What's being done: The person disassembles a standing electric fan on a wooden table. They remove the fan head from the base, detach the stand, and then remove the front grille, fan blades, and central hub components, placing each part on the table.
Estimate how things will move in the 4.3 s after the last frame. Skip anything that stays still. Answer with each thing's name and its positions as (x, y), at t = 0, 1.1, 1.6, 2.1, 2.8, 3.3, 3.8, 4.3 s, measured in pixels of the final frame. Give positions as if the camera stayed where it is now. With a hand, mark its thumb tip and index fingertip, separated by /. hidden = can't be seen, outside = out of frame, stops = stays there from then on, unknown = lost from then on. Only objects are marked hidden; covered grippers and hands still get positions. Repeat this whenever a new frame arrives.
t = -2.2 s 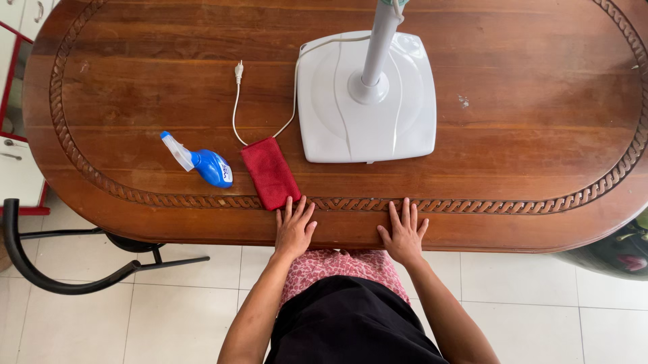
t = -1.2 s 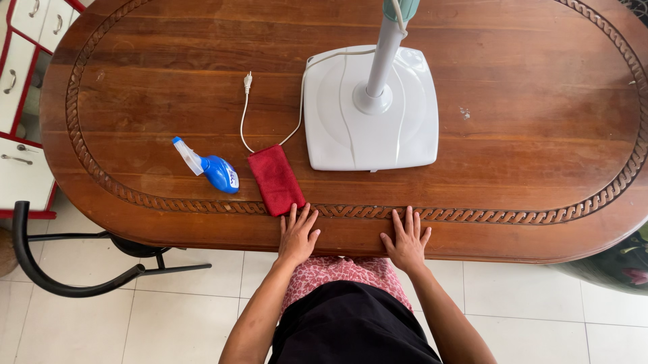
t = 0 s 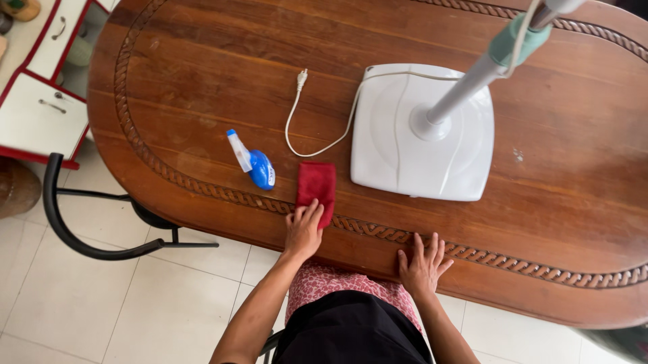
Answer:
red cloth: (316, 191) (235, 234) (334, 223) (507, 247) (539, 256) (488, 222) (301, 223) (221, 195)
left hand: (320, 229)/(320, 206) (227, 225)/(235, 223) (321, 202)/(325, 200) (377, 229)/(376, 222) (361, 236)/(357, 228) (381, 238)/(375, 223) (290, 229)/(297, 217) (217, 195)/(216, 185)
right hand: (400, 252)/(418, 234) (330, 230)/(337, 204) (343, 234)/(345, 217) (512, 250)/(521, 235) (542, 260)/(555, 251) (488, 233)/(499, 221) (331, 234)/(330, 214) (389, 204)/(396, 197)

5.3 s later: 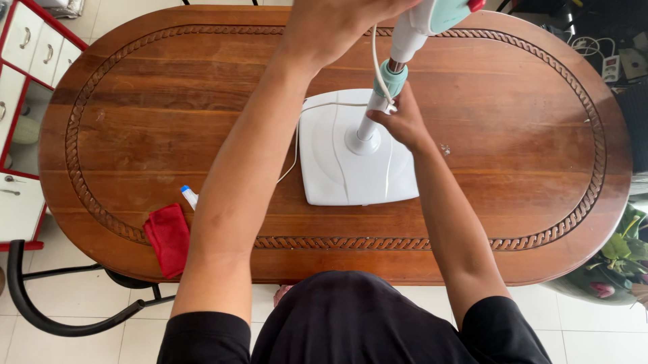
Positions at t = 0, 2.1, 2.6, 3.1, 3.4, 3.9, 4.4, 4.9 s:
white and green fan head with control panel and cord: (430, 14) (313, 11) (205, 2) (175, 71) (185, 79) (188, 87) (190, 97) (188, 93)
white fan pole with green collar: (378, 104) (356, 124) (342, 196) (348, 220) (340, 227) (337, 230) (337, 233) (343, 236)
right hand: (369, 115)/(387, 77) (350, 150)/(357, 141) (346, 220)/(349, 213) (364, 245)/(367, 238) (359, 253)/(360, 249) (349, 256)/(355, 249) (347, 261)/(356, 255) (359, 229)/(361, 223)

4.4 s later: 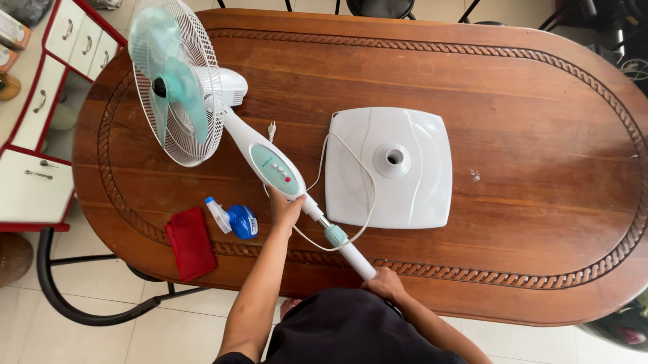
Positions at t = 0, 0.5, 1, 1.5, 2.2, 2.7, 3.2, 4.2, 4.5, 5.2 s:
white and green fan head with control panel and cord: (212, 108) (213, 103) (226, 101) (224, 89) (220, 98) (226, 93) (222, 94) (208, 98) (202, 98) (200, 94)
white fan pole with green collar: (353, 257) (359, 259) (359, 254) (356, 249) (357, 249) (358, 248) (359, 247) (385, 233) (384, 230) (378, 238)
white square fan base: (389, 167) (389, 167) (382, 165) (378, 159) (442, 170) (513, 198) (525, 209) stops
left hand: (304, 196)/(270, 180) (333, 232)/(302, 215) (340, 236)/(316, 211) (340, 238)/(315, 216) (339, 244)/(319, 224) (344, 243)/(322, 223) (346, 241)/(322, 223) (304, 261)/(305, 256) (307, 230)/(308, 218) (298, 170)/(291, 170)
right hand: (361, 287)/(371, 280) (376, 254)/(379, 246) (409, 207)/(402, 217) (413, 201)/(406, 209) (500, 196)/(492, 200) (566, 242)/(556, 243) (520, 270)/(522, 271) (414, 268)/(418, 249) (410, 263)/(416, 246) (408, 270)/(408, 257)

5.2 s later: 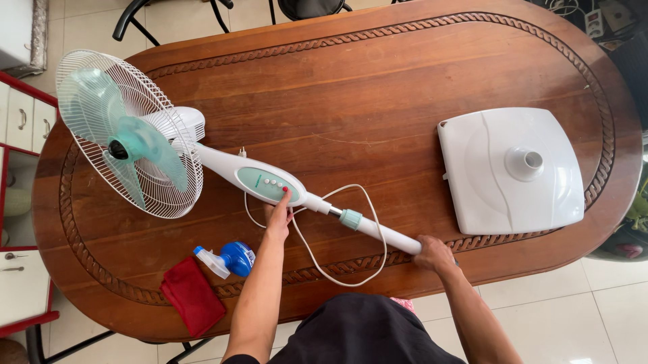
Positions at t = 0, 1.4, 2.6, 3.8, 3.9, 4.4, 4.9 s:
white and green fan head with control panel and cord: (177, 148) (175, 149) (168, 144) (191, 161) (199, 167) stops
white fan pole with green collar: (383, 234) (378, 245) (435, 277) (550, 222) (527, 207) (457, 146) (421, 184)
left hand: (289, 192)/(282, 192) (279, 194)/(267, 190) (275, 192)/(261, 187) (340, 242)/(328, 228) (376, 241)/(363, 225) (504, 247)/(474, 218) (449, 256)/(438, 243)
right hand: (419, 257)/(416, 243) (414, 272)/(413, 259) (465, 316)/(468, 306) (584, 275)/(604, 260) (551, 263)/(563, 240) (470, 221)/(465, 197) (495, 250)/(483, 250)

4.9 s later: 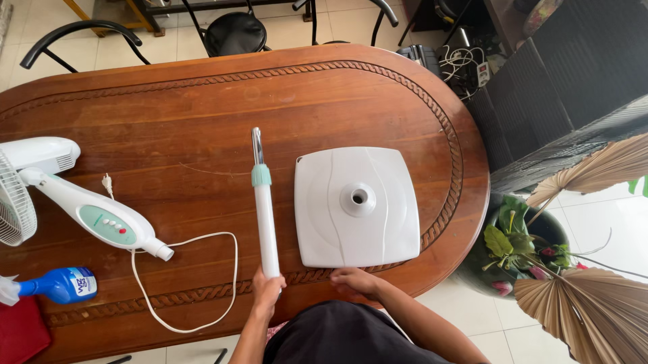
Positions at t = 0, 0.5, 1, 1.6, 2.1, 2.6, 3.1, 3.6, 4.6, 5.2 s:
white fan pole with green collar: (264, 210) (271, 206) (291, 192) (321, 177) (307, 175) (301, 205) stops
white square fan base: (356, 206) (357, 209) (356, 209) (376, 198) stops
left hand: (282, 283)/(277, 269) (291, 260)/(283, 253) (305, 245)/(298, 230) (326, 236)/(323, 220) (323, 228)/(314, 219) (316, 253)/(306, 245) (314, 274)/(306, 253) (297, 285)/(291, 267) (115, 322)/(112, 309) (82, 342)/(77, 333)
right hand: (334, 279)/(331, 279) (376, 261)/(374, 262) (400, 251)/(399, 255) (422, 240)/(423, 245) (421, 247)/(416, 251) (398, 258)/(396, 258) (385, 263)/(375, 272) (355, 273)/(348, 281) (190, 279)/(192, 272) (145, 257)/(161, 231)

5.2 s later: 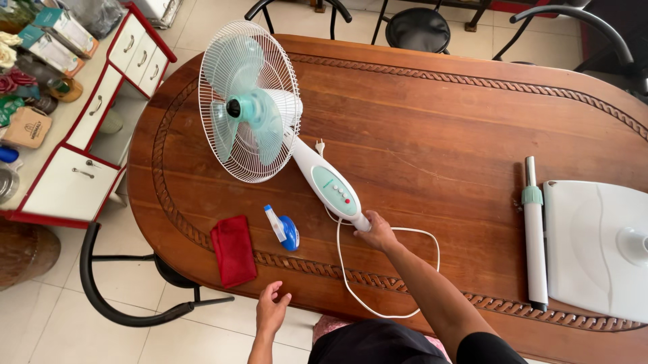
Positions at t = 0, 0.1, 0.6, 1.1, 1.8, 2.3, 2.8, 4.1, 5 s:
red cloth: (234, 251) (234, 251) (234, 251) (234, 251) (234, 251) (234, 251) (244, 254) (254, 270) (314, 322)
white and green fan head with control panel and cord: (277, 126) (279, 127) (281, 126) (310, 163) (393, 190) (398, 193) stops
left hand: (289, 296)/(280, 284) (293, 294)/(288, 287) (348, 264)/(345, 251) (351, 212)/(330, 194) (427, 258)/(411, 218) (363, 301)/(363, 293) (261, 273)/(236, 258) (261, 283)/(249, 271) (304, 324)/(308, 314)
right hand: (356, 235)/(368, 212) (352, 233)/(365, 210) (353, 224)/(368, 207) (394, 273)/(404, 253) (468, 310)/(474, 287) (471, 310)/(485, 298) (490, 314)/(504, 302) (452, 316)/(486, 292) (454, 318)/(488, 289)

